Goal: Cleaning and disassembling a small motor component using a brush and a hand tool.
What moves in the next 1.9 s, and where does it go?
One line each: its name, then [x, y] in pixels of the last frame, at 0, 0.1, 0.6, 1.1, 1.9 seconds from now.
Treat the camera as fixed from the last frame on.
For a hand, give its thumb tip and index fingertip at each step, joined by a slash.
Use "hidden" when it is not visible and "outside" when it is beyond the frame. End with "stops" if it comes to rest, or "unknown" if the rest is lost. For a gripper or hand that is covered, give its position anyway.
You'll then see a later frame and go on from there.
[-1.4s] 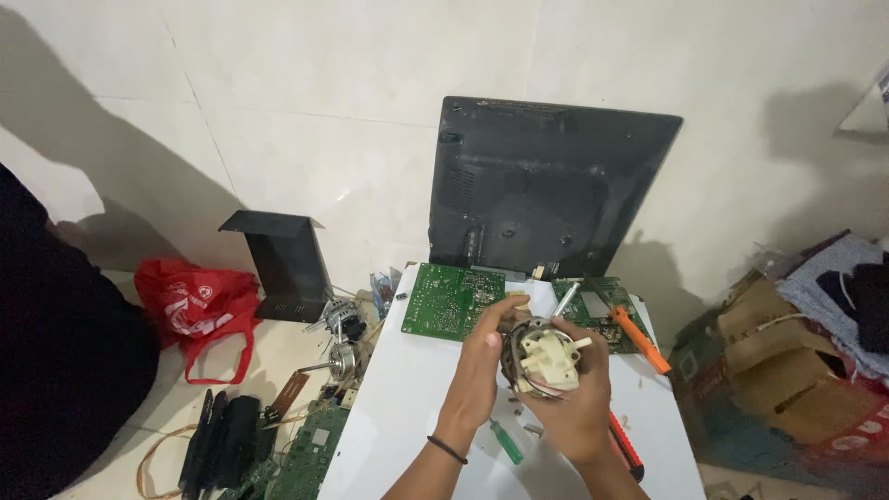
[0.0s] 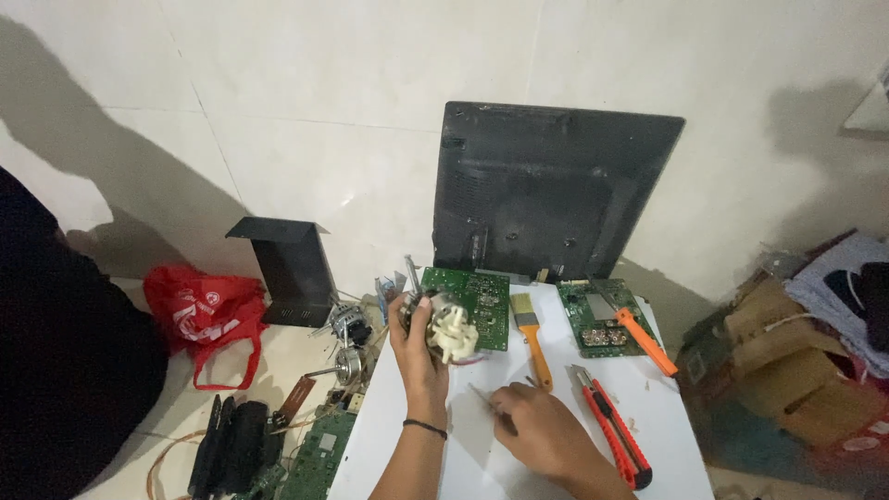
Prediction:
green-handled screwdriver: [497, 412] [508, 405] [517, 361] [507, 365] [502, 370]
left hand: [424, 306]/[414, 294] [426, 307]/[413, 292] [437, 313]/[431, 294] stops
right hand: [502, 426]/[500, 419] [505, 414]/[502, 399] [515, 375]/[497, 350] [515, 370]/[486, 362] [511, 371]/[481, 375]

